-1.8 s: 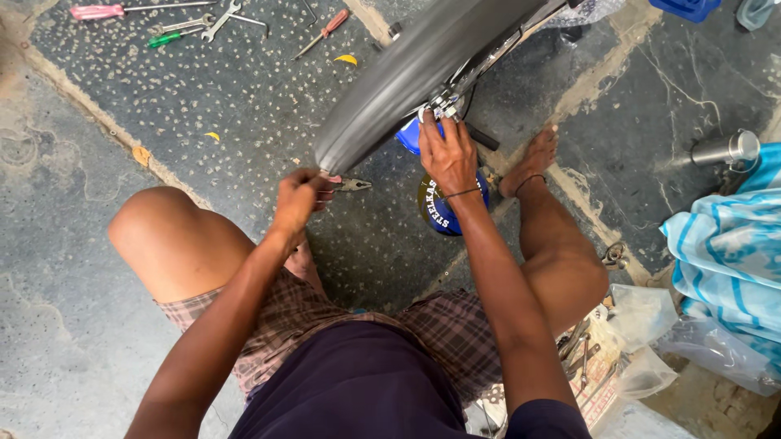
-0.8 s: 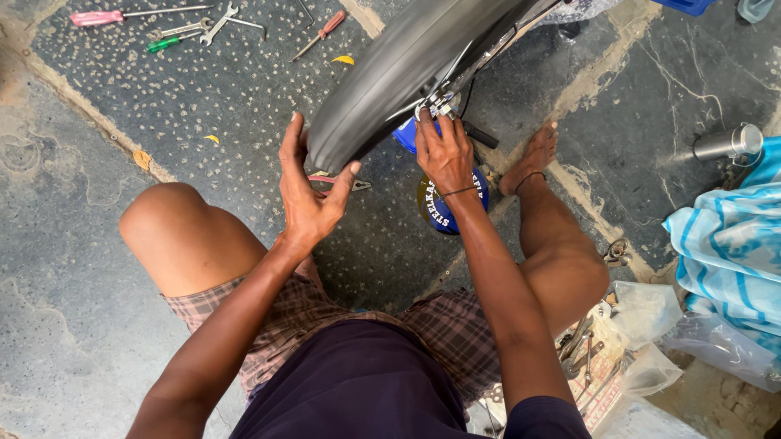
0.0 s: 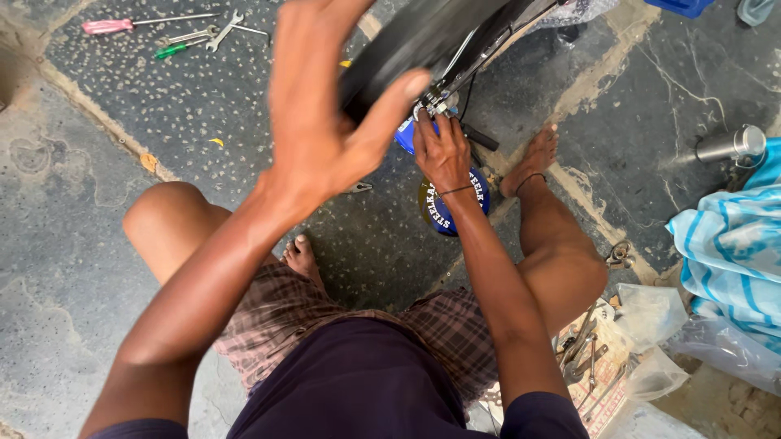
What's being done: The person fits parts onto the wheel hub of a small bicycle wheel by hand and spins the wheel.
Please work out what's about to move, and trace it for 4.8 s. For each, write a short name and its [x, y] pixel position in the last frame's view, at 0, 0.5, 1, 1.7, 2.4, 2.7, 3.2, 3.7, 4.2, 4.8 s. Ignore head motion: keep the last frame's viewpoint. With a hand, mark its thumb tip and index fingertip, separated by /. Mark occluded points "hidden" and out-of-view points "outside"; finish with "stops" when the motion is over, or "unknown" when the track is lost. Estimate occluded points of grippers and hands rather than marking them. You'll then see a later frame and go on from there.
small bicycle wheel with black knobby tyre: [421, 46] [403, 61] [401, 55] [418, 51] [402, 51] [410, 56] [424, 48] [426, 38] [424, 41] [425, 33]
small silver spoke key: [420, 111] [421, 110] [408, 126] hidden hidden hidden hidden hidden hidden hidden
left hand: [414, 80]/outside [361, 146]/[311, 94] [348, 163]/[307, 117] [391, 92]/[341, 26] [356, 106]/[320, 87] [367, 100]/[324, 90] [393, 72]/[354, 55] [389, 57]/[344, 59] [379, 71]/[334, 67] [381, 70]/[329, 84]
right hand: [418, 125]/[421, 109] [420, 123]/[422, 108] [407, 134]/[412, 121] [363, 99]/[383, 76] [353, 109]/[355, 70] [360, 95]/[366, 87] [363, 87]/[386, 65] [378, 76]/[395, 41] [368, 88]/[383, 43] [372, 76]/[382, 55]

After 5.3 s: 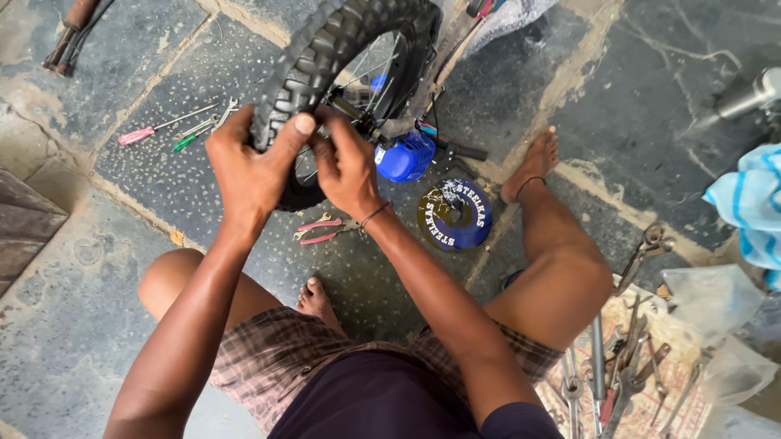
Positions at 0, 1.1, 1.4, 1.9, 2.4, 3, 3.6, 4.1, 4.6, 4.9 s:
small bicycle wheel with black knobby tyre: [345, 88] [382, 102] [383, 101] [370, 104] [367, 106] [344, 86] [365, 104] [364, 104] [371, 92] [374, 92]
small silver spoke key: hidden [399, 141] [398, 142] [400, 142] [402, 141] [401, 139] [399, 138] [359, 165] hidden hidden
left hand: [307, 118]/[280, 131] [338, 228]/[339, 229] [338, 225]/[340, 229] [338, 219]/[304, 195] [338, 200]/[307, 184] [350, 109]/[281, 60] [335, 200]/[311, 189] [328, 186]/[306, 163] [315, 160]/[303, 130] [315, 159]/[306, 144]
right hand: [318, 137]/[314, 108] [398, 154]/[399, 140] [398, 153]/[399, 141] [401, 153]/[402, 140] [403, 153]/[404, 141] [402, 152]/[402, 139] [399, 150]/[399, 138] [357, 177]/[362, 164] [334, 147]/[328, 125] [335, 159]/[336, 131]

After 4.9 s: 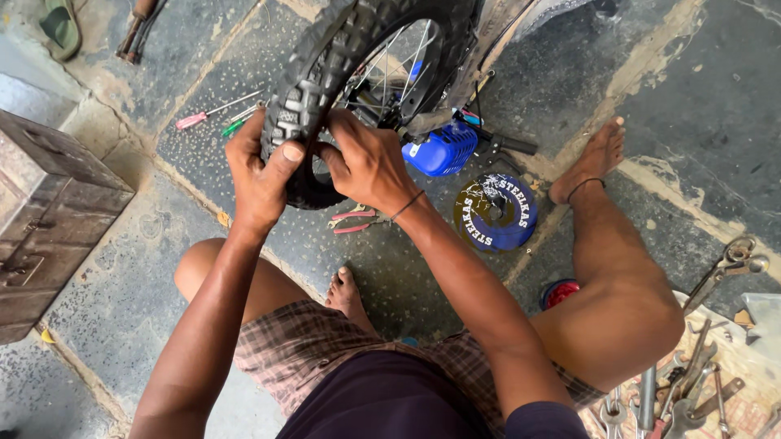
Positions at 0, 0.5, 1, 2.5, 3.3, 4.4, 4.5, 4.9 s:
small bicycle wheel with black knobby tyre: [364, 79] [374, 73] [375, 57] [433, 86] [410, 90] [390, 90] [402, 86] [383, 82]
small silver spoke key: hidden hidden hidden [408, 144] [413, 141] [407, 137] [405, 137] [389, 166]
left hand: [294, 150]/[293, 133] [308, 133]/[294, 138] [311, 109]/[273, 79] [338, 200]/[344, 200] [346, 205]/[315, 175] [326, 201]/[290, 166] [344, 204]/[321, 179] [314, 200]/[279, 158]
right hand: [325, 150]/[324, 120] [327, 127]/[330, 115] [333, 117]/[330, 102] [408, 152]/[407, 137] [414, 152]/[414, 137] [408, 151]/[406, 137] [407, 150]/[405, 137] [387, 173]/[391, 162]

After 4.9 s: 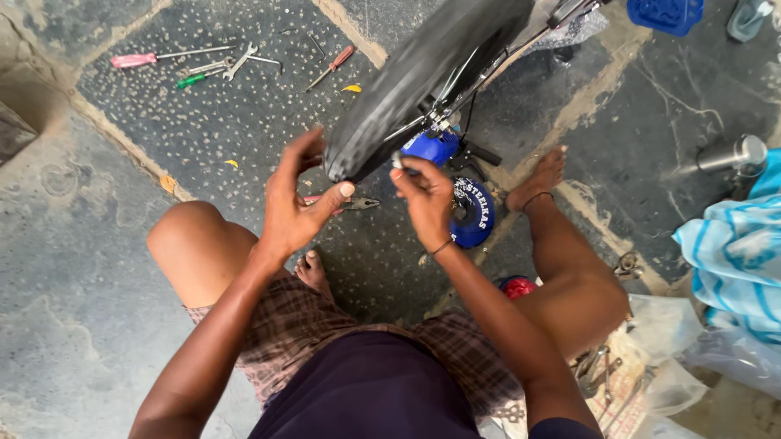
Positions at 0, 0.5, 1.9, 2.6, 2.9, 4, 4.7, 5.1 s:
small bicycle wheel with black knobby tyre: [421, 83] [406, 76] [435, 45] [402, 74] [385, 88] [404, 76] [402, 76] [423, 55]
small silver spoke key: [398, 162] [376, 129] hidden [403, 126] [405, 122] [403, 131] stops
left hand: [349, 185]/[317, 135] [376, 137]/[336, 77] [422, 94]/[386, 22] [321, 205]/[330, 205] [312, 257]/[321, 253] [337, 185]/[276, 124] [334, 156]/[291, 121] [390, 114]/[345, 36]
right hand: [396, 169]/[398, 159] [368, 135]/[368, 114] [400, 118]/[411, 97] [400, 143]/[401, 126] [409, 148]/[405, 131] [400, 145]/[403, 131] stops

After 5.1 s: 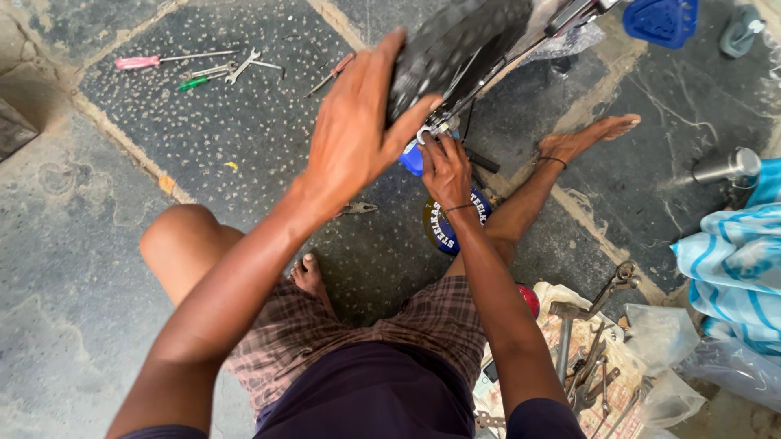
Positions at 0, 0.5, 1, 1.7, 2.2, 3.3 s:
small bicycle wheel with black knobby tyre: [449, 59] [424, 86] [426, 74] [421, 64] [404, 85] [437, 72]
small silver spoke key: [423, 134] [424, 132] [400, 136] hidden hidden hidden
left hand: [425, 111]/[387, 36] [369, 174]/[347, 149] [372, 149]/[351, 116] [237, 113]/[235, 108] [252, 86]/[257, 95] [341, 200]/[356, 181]
right hand: [422, 149]/[425, 134] [421, 145]/[425, 132] [394, 151]/[407, 133] [406, 101]/[427, 78] [470, 57]/[439, 69] [462, 227]/[460, 226]

